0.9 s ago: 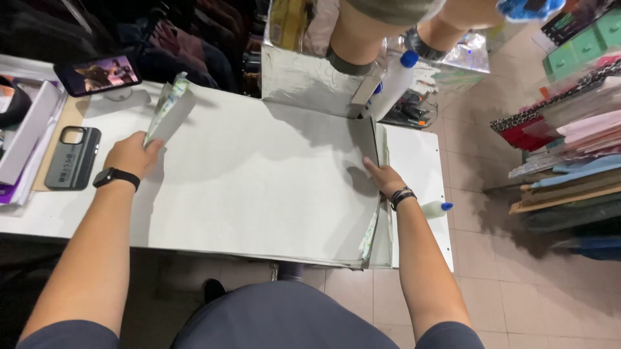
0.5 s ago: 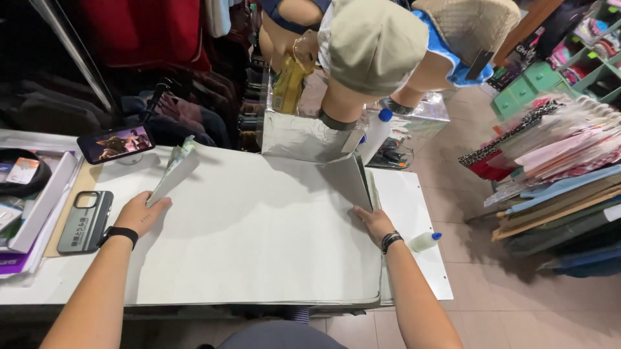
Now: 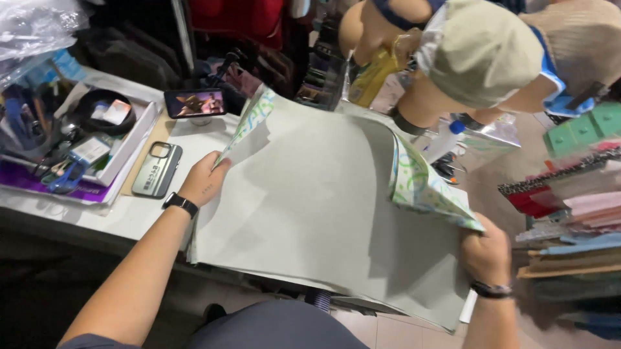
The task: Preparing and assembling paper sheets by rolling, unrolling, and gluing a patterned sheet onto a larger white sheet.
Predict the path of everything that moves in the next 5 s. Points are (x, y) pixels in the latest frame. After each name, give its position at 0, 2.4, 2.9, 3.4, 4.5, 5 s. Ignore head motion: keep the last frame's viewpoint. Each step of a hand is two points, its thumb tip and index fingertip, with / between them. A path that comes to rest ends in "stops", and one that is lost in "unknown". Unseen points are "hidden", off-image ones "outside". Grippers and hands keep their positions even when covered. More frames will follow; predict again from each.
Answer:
green and blue patterned wrapping paper sheets: (325, 208) (388, 282) (325, 328) outside outside outside
left hand: (227, 159)/(225, 170) (293, 327)/(325, 302) outside/(333, 329) outside outside outside

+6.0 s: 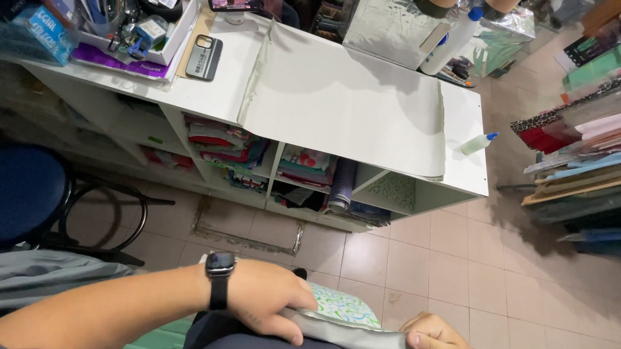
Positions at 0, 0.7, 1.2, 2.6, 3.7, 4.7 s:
green and blue patterned wrapping paper sheets: (335, 318) (291, 295) (280, 271) (293, 246) (316, 261) (303, 249)
left hand: (301, 341)/(293, 318) (320, 278)/(321, 291) (304, 272)/(286, 271) (284, 232)/(267, 238) (307, 242)/(301, 256) (278, 254)/(275, 254)
right hand: (405, 335)/outside (341, 274)/(346, 287) (335, 278)/(337, 284) (326, 253)/(339, 260) (336, 254)/(347, 282) (317, 266)/(325, 250)

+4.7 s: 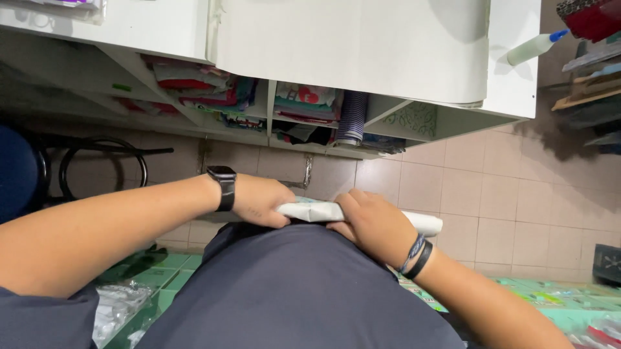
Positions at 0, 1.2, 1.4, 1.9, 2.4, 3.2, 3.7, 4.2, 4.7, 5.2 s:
green and blue patterned wrapping paper sheets: (315, 210) (325, 226) (329, 232) (328, 244) (310, 247) (307, 260) (307, 248) (310, 210) (311, 192) (328, 217)
left hand: (287, 221)/(283, 218) (283, 240)/(283, 223) (285, 247)/(285, 235) (276, 261)/(281, 246) (258, 283)/(255, 277) (271, 291)/(252, 283) (273, 273)/(269, 269) (261, 215)/(261, 207) (251, 179)/(256, 174) (262, 205)/(265, 200)
right hand: (332, 227)/(340, 207) (367, 255)/(373, 252) (373, 264)/(383, 260) (385, 286)/(394, 284) (375, 267)/(382, 251) (369, 275)/(374, 271) (357, 262)/(362, 245) (373, 247)/(380, 247) (387, 233)/(388, 233) (409, 269)/(402, 263)

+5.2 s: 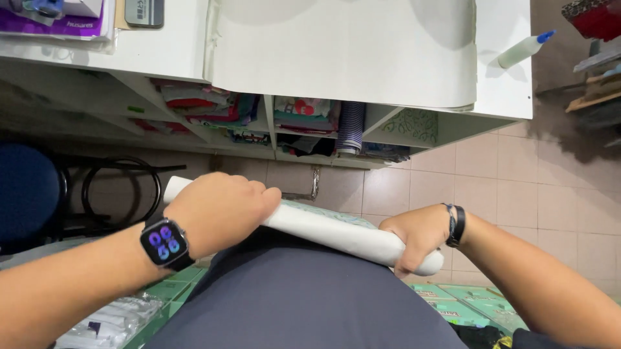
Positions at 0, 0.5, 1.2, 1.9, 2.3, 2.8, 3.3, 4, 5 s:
green and blue patterned wrapping paper sheets: (315, 225) (313, 228) (311, 220) (305, 217) (306, 213) (305, 219) (311, 220) (344, 184) (381, 102)
left hand: (250, 215)/(253, 209) (247, 250)/(244, 236) (256, 229)/(258, 217) (255, 226)/(246, 213) (250, 226)/(248, 208) (248, 229)/(248, 213) (255, 226)/(254, 209) (298, 234)/(309, 210) (338, 200)/(345, 144)
right hand: (400, 276)/(393, 271) (383, 252)/(380, 246) (367, 247)/(367, 242) (362, 242)/(361, 234) (356, 237)/(354, 234) (361, 243)/(359, 240) (363, 244)/(367, 238) (391, 160)/(440, 115) (365, 138)/(374, 130)

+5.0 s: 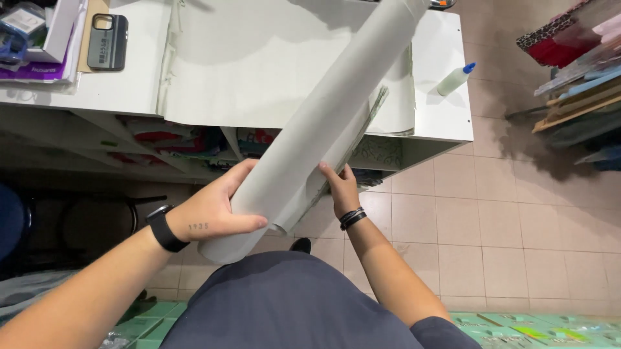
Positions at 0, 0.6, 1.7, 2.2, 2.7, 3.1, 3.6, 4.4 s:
green and blue patterned wrapping paper sheets: (320, 131) (318, 125) (304, 123) (324, 133) (232, 17) (284, 64) (284, 71) (311, 76)
left hand: (264, 223)/(275, 171) (260, 219)/(283, 179) (192, 132)/(230, 154) (215, 182)/(230, 185) (113, 2)/outside outside (222, 52)/(204, 22) (251, 100)/(241, 87)
right hand: (316, 164)/(329, 157) (344, 157)/(346, 143) (371, 123)/(384, 106) (398, 114)/(388, 110) unknown

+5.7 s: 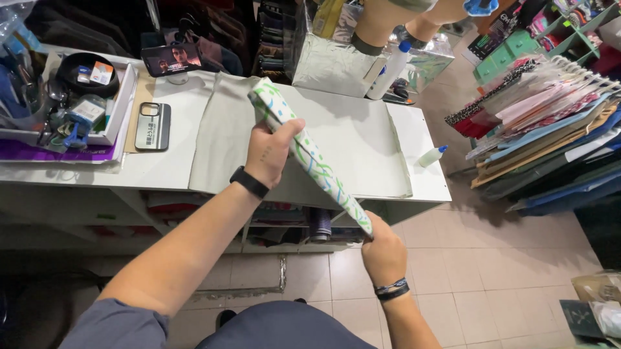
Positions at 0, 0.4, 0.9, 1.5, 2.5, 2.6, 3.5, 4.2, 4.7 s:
green and blue patterned wrapping paper sheets: (310, 155) (345, 158) (346, 234) (355, 304) (323, 295) (322, 294) (391, 334) (381, 322) (353, 332)
left hand: (301, 122)/(299, 124) (326, 75)/(317, 103) (325, 218)/(344, 223) (282, 308)/(287, 311) (270, 275)/(251, 299) (267, 273)/(242, 298) (400, 345)/(418, 320) (356, 341)/(344, 345) (331, 327)/(309, 338)
right hand: (375, 241)/(364, 211) (454, 204)/(444, 183) (473, 238)/(446, 225) (431, 299)/(406, 308) (408, 309)/(412, 320) (409, 305)/(415, 316) (500, 309)/(490, 317) (467, 313)/(474, 327) (438, 325)/(423, 329)

